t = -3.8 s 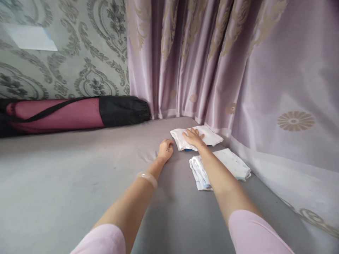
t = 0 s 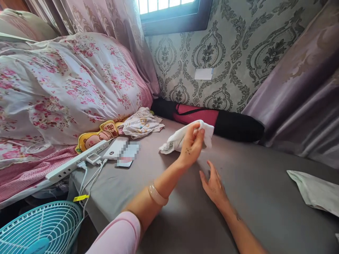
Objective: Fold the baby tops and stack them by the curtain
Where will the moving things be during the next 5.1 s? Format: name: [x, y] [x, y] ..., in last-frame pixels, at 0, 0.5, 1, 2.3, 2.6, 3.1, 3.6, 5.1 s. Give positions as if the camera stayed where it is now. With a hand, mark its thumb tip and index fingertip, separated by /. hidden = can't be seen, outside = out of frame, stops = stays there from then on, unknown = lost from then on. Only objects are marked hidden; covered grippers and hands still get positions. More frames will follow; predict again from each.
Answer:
white baby top with bear print: [183, 137] [193, 149] [215, 170] [211, 176] [210, 179] [210, 182] [209, 178] [214, 138]
left hand: [206, 130]/[203, 127] [218, 151]/[220, 149] [199, 140]/[199, 144] [212, 157]/[203, 147] [214, 159]/[209, 145] [220, 161]/[223, 149] [188, 157]/[190, 152] [214, 107]/[210, 107]
right hand: [202, 171]/[207, 161] [213, 168]/[210, 166] [246, 159]/[241, 159] [241, 165]/[237, 167] [244, 184]/[242, 185] [223, 164]/[219, 160] [235, 161]/[233, 160] [290, 135]/[278, 133]

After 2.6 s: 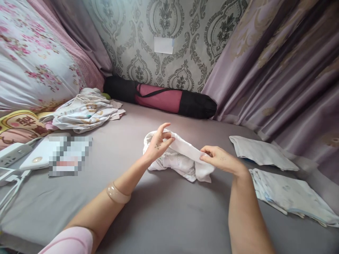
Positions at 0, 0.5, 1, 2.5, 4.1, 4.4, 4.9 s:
white baby top with bear print: [178, 155] [178, 159] [176, 155] [186, 126] [185, 152] [185, 136] [201, 142]
left hand: [175, 139]/[171, 125] [180, 140]/[182, 127] [151, 142]/[153, 136] [160, 77]/[158, 79] [175, 105]/[170, 106] [169, 103]/[164, 106] [161, 78]/[159, 80]
right hand: [200, 155]/[199, 156] [183, 142]/[180, 139] [193, 137]/[192, 136] [231, 106]/[223, 106] [218, 116]/[217, 117] [219, 108]/[217, 109] [253, 97]/[238, 99]

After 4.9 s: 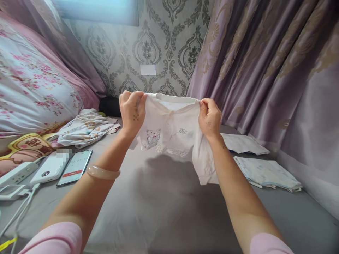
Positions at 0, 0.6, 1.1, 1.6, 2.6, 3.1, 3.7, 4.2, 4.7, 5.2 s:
white baby top with bear print: [171, 128] [170, 170] [167, 180] [166, 164] [166, 161] [166, 158] stops
left hand: [145, 96]/[145, 97] [137, 113]/[135, 113] [153, 143]/[152, 146] [153, 136]/[152, 138] [158, 134]/[157, 136] [164, 140]/[160, 137] [168, 141]/[167, 140] [196, 154]/[197, 150] [188, 140]/[188, 138] [183, 148]/[186, 142]
right hand: [202, 101]/[198, 103] [211, 121]/[207, 121] [182, 146]/[182, 148] [179, 138]/[179, 140] [176, 135]/[176, 136] [168, 141]/[173, 137] [197, 141]/[197, 145] [202, 153]/[200, 150] [198, 139]/[193, 145] [208, 143]/[208, 140]

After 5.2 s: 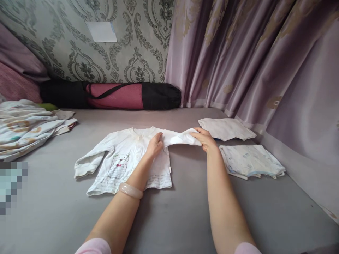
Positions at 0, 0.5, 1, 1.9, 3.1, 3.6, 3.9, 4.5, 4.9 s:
left hand: [162, 143]/[165, 134] [161, 141]/[165, 138] [165, 135]/[168, 133] [169, 137]/[167, 131] [166, 179]/[168, 179] [174, 149]/[174, 147] [174, 146]/[175, 147] [173, 148]/[175, 146] [169, 149]/[174, 148]
right hand: [190, 134]/[190, 130] [195, 140]/[196, 143] [197, 129]/[196, 131] [200, 138]/[198, 137] [191, 135]/[187, 134] [195, 147]/[191, 144] [195, 139]/[193, 140] [197, 138]/[193, 137] [201, 148]/[196, 146]

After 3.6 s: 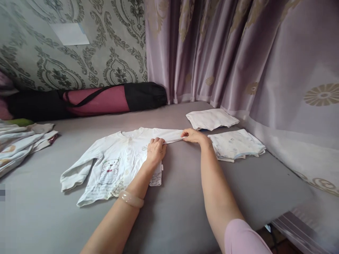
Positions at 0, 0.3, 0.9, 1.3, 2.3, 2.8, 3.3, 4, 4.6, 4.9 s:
left hand: [165, 145]/[165, 143] [164, 142]/[165, 143] [164, 144]/[165, 142] [160, 146]/[165, 144] [175, 151]/[178, 144] [175, 156]/[180, 146] [115, 140]/[118, 137] [84, 167]/[78, 166] [68, 163]/[72, 158] [58, 164]/[67, 160]
right hand: [185, 140]/[181, 137] [184, 133]/[182, 133] [185, 131]/[182, 131] [190, 140]/[186, 139] [171, 129]/[166, 128] [174, 132]/[177, 128] [174, 131]/[178, 127] [144, 131]/[146, 125] [110, 143]/[115, 135] [108, 139]/[109, 135]

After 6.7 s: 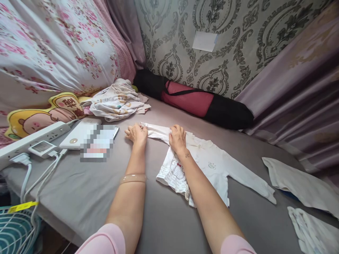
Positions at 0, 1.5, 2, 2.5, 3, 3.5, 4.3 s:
left hand: [145, 126]/[141, 128] [173, 128]/[172, 127] [217, 216]/[217, 201] [182, 176]/[175, 164] [160, 175]/[160, 173] [165, 176]/[164, 166] [156, 176]/[153, 174]

